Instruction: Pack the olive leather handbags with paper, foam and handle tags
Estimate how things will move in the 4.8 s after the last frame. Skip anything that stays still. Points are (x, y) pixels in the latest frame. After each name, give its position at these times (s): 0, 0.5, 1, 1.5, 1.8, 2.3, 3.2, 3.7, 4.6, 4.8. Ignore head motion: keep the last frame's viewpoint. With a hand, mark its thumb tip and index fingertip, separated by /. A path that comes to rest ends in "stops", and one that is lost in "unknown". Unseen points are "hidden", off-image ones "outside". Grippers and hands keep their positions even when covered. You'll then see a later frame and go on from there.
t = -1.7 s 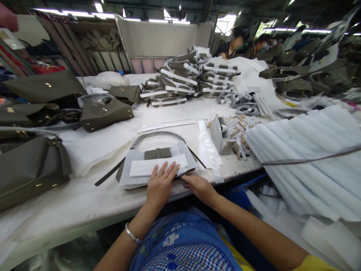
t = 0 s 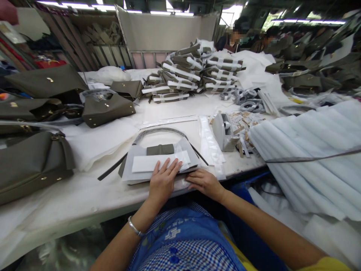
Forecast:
small piece of clear tape: hidden hidden hidden (187, 184) (188, 188) (182, 168) (181, 168) (182, 163) stops
right hand: (188, 187)/(184, 180) (187, 182)/(184, 180) (188, 181)/(182, 181) (192, 184)/(185, 186) (193, 187)/(187, 188) (189, 173)/(182, 171) (186, 166)/(183, 169) (179, 160)/(181, 160) (228, 125)/(227, 126) (224, 125)/(224, 128)

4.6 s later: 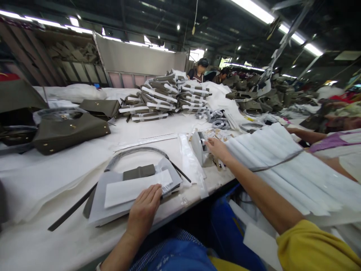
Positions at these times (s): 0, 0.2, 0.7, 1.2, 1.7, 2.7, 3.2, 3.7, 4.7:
small piece of clear tape: (167, 186) (167, 186) (167, 186) (167, 186) (167, 186) (166, 190) (165, 190) (166, 189) (163, 194)
left hand: (158, 197)/(162, 189) (158, 197)/(162, 189) (158, 197)/(163, 190) (158, 198)/(162, 190) (158, 198)/(162, 190) (159, 198)/(162, 190) (159, 200)/(162, 190) (165, 197)/(163, 190) (165, 197)/(162, 192)
right hand: (204, 143)/(204, 143) (201, 142)/(201, 145) (208, 139)/(207, 142) (216, 165)/(215, 171) (221, 171)/(221, 172) (168, 197)/(175, 195) (166, 195)/(173, 193) (171, 197)/(174, 194) (175, 199)/(176, 202)

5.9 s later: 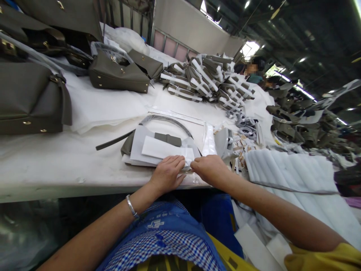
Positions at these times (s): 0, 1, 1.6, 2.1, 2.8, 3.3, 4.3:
left hand: (185, 175)/(187, 164) (182, 178)/(188, 163) (180, 180)/(188, 164) (188, 182)/(187, 164) (184, 184)/(188, 164) (186, 172)/(186, 163) (187, 169)/(186, 163)
right hand: (194, 169)/(196, 170) (194, 169)/(196, 168) (199, 169)/(201, 169) (195, 172)/(197, 172) (194, 167)/(196, 168) (194, 167)/(196, 169) (187, 155)/(186, 156)

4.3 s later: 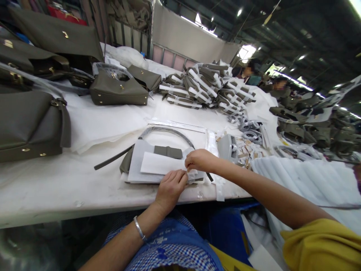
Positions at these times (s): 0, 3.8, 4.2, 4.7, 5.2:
olive handbag wrapped with paper and foam: (164, 163) (164, 163) (164, 163) (166, 163) (160, 149)
left hand: (189, 183)/(188, 177) (185, 185)/(197, 179) (153, 181)/(166, 170) (156, 185)/(164, 170) (148, 172)/(153, 159)
right hand: (188, 168)/(188, 169) (190, 187)/(188, 168) (193, 184)/(188, 169) (181, 197)/(181, 191) (192, 176)/(189, 168)

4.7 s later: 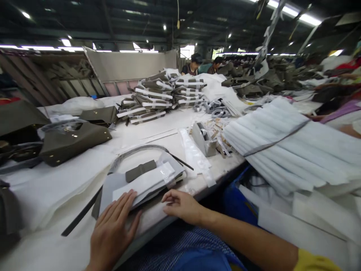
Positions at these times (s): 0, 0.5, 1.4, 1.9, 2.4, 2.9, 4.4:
olive handbag wrapped with paper and foam: (142, 182) (130, 172) (130, 173) (126, 170) (150, 167) (159, 181) (161, 180)
strip of clear tape: hidden hidden (187, 187) (170, 179) (155, 172) (143, 166) (141, 193)
left hand: (138, 210)/(135, 191) (125, 201)/(119, 187) (123, 202)/(117, 189) (121, 197)/(111, 186) (141, 197)/(143, 185) (157, 208)/(164, 194) (156, 210)/(161, 195)
right hand: (164, 207)/(164, 201) (167, 181)/(161, 174) (184, 181)/(181, 183) (148, 204)/(145, 182) (155, 237)/(146, 223) (138, 167)/(142, 163) (146, 190)/(138, 196)

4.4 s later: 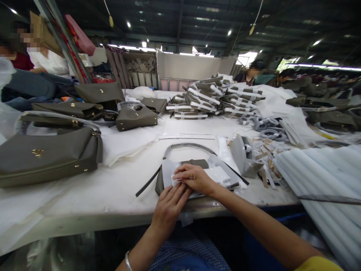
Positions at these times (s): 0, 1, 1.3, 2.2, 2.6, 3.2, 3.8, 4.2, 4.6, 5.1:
strip of clear tape: (186, 218) (186, 218) (186, 218) (184, 218) (187, 222) (186, 212) (188, 206) (186, 217) (188, 220) (183, 190)
left hand: (184, 200)/(192, 188) (180, 199)/(183, 186) (180, 199)/(184, 187) (182, 199)/(186, 187) (182, 198)/(188, 186) (182, 199)/(186, 186) (180, 205)/(184, 191) (174, 202)/(185, 195) (177, 199)/(185, 192) (177, 200)/(181, 195)
right hand: (180, 178)/(173, 179) (183, 173)/(181, 173) (176, 169)/(174, 167) (190, 216)/(184, 212) (193, 227)/(188, 226) (192, 209)/(186, 209) (195, 204)/(187, 202) (188, 212)/(187, 214) (192, 219)/(189, 218) (184, 187)/(184, 190)

